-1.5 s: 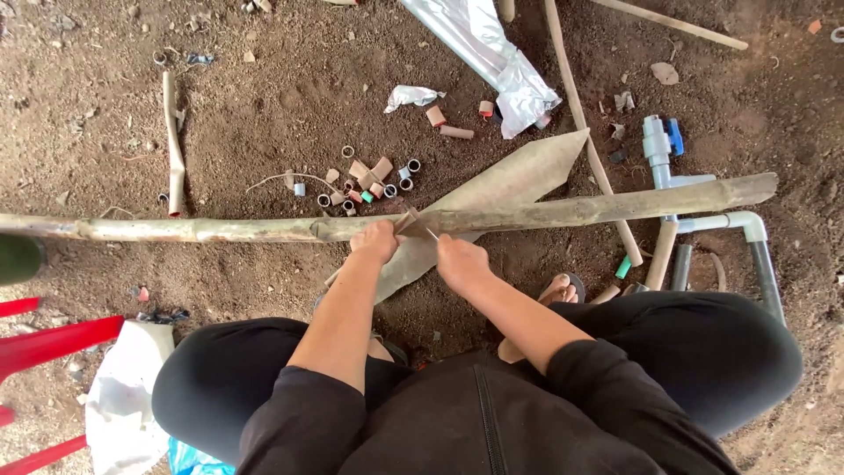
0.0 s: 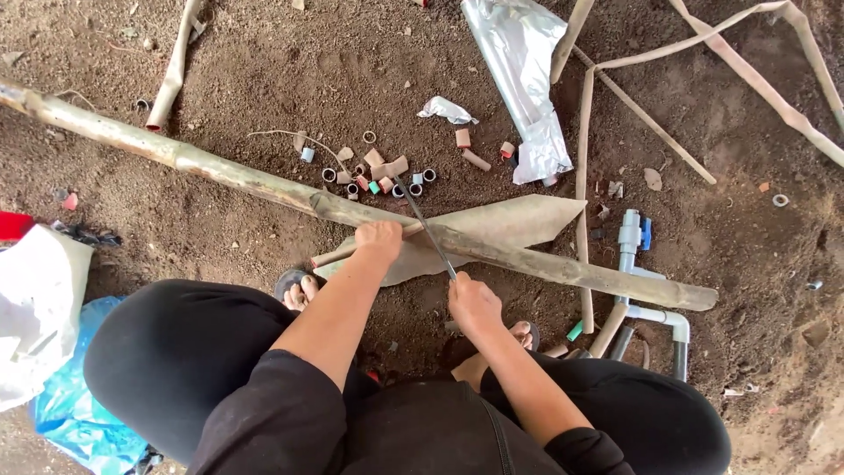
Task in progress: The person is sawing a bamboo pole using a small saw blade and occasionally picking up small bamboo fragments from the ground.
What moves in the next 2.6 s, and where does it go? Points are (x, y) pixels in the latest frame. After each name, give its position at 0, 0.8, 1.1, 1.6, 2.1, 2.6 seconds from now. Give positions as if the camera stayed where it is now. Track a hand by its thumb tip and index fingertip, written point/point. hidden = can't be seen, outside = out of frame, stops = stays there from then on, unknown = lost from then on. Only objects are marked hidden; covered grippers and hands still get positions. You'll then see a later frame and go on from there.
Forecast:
right hand: (453, 281)/(457, 294) (430, 269)/(436, 273) (453, 288)/(459, 296) (451, 290)/(459, 299) (447, 284)/(454, 295) (442, 267)/(446, 273)

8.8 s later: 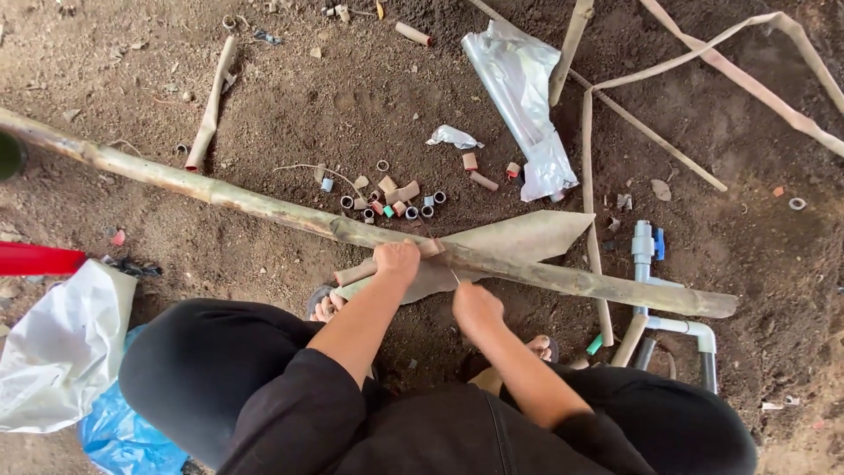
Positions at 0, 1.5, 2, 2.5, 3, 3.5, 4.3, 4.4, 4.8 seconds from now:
thin metal saw blade: (439, 251) (429, 225) (432, 230) (475, 241) (444, 254) (439, 242) (438, 213) (445, 237) (445, 252)
right hand: (459, 295)/(460, 300) (453, 273)/(456, 281) (450, 271)/(450, 277) (491, 313)/(498, 329) (470, 305)/(477, 317) (459, 288)/(463, 299) (465, 269)/(469, 278) (473, 288)/(475, 300) (470, 306)/(478, 319)

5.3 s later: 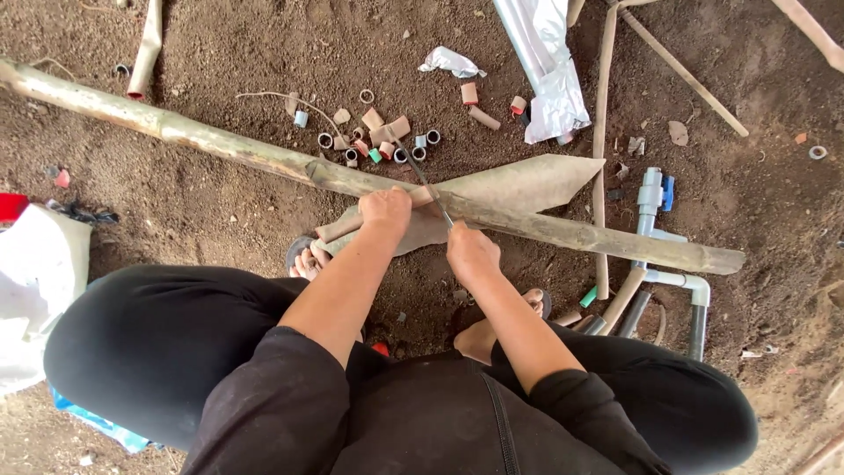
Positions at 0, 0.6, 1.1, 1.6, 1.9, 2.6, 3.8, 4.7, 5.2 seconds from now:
thin metal saw blade: (423, 182) (434, 200) (425, 144) (435, 213) (433, 214) (436, 221) (429, 206) (414, 190) (414, 171)
left hand: (392, 200)/(391, 203) (393, 199)/(389, 202) (386, 208)/(385, 211) (388, 216)/(388, 226) (387, 213)/(388, 223) (385, 213)/(385, 218) (397, 201)/(381, 211) (382, 204)/(379, 211) (380, 211)/(378, 217)
right hand: (454, 235)/(458, 247) (465, 255)/(468, 263) (454, 210)/(459, 223) (465, 263)/(472, 276) (466, 265)/(472, 280) (465, 270)/(464, 276) (459, 260)/(466, 273) (439, 234)/(440, 238) (430, 211)/(433, 221)

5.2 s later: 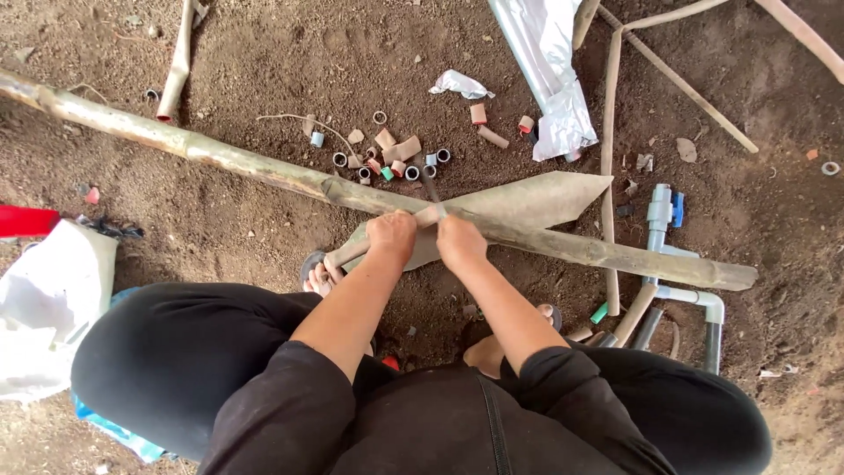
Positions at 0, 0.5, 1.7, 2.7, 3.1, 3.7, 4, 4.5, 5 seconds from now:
thin metal saw blade: (430, 186) (444, 222) (430, 208) (458, 195) (461, 219) (451, 223) (448, 215) (451, 216) (449, 223)
short tan hose piece: (384, 236) (380, 233) (380, 238) (391, 227) (383, 226) (383, 231) (378, 232) (372, 220) (378, 229)
left hand: (397, 224)/(396, 230) (399, 223)/(399, 228) (397, 230)/(397, 233) (424, 225)/(411, 212) (407, 228)/(396, 222) (401, 228)/(393, 233) (397, 222)/(386, 231) (412, 221)/(403, 205) (416, 225)/(403, 210)
right hand: (444, 225)/(447, 234) (474, 274)/(482, 289) (452, 238)/(452, 242) (481, 251)/(482, 265) (481, 252)/(481, 268) (473, 252)/(477, 267) (472, 254)/(476, 268) (469, 258)/(472, 269) (470, 267)/(472, 274)

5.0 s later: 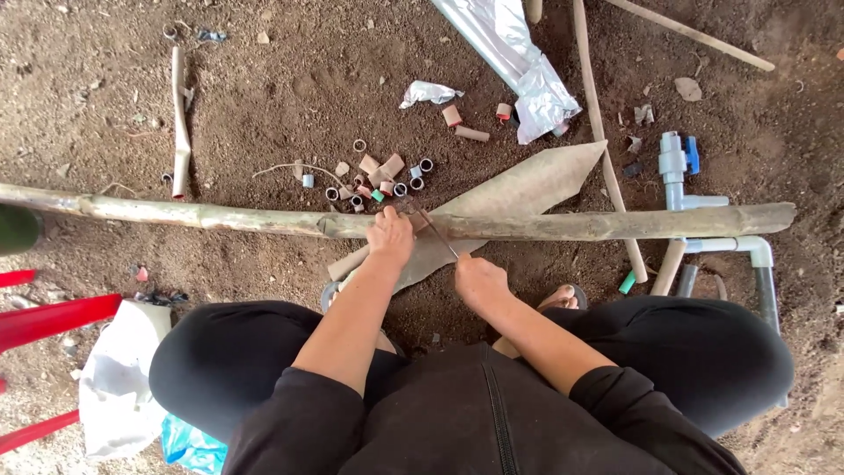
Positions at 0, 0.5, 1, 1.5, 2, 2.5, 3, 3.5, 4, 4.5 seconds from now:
thin metal saw blade: (433, 228) (420, 215) (418, 211) (413, 205) (421, 221) (409, 207) (389, 191) (389, 199) (413, 226) (412, 224)
left hand: (411, 234)/(397, 221) (412, 237)/(396, 221) (409, 236)/(396, 223) (405, 232)/(395, 223) (399, 225)/(397, 222) (396, 224)/(396, 222) (394, 226)/(394, 225) (392, 232)/(393, 231) stops
right hand: (462, 267)/(466, 274) (447, 249)/(451, 257) (445, 249)/(449, 255) (433, 235)/(437, 245) (457, 265)/(465, 276) (444, 250)/(449, 258) (433, 245)/(439, 252) (421, 234)/(427, 243) (448, 267)/(456, 280) (446, 271)/(456, 280)

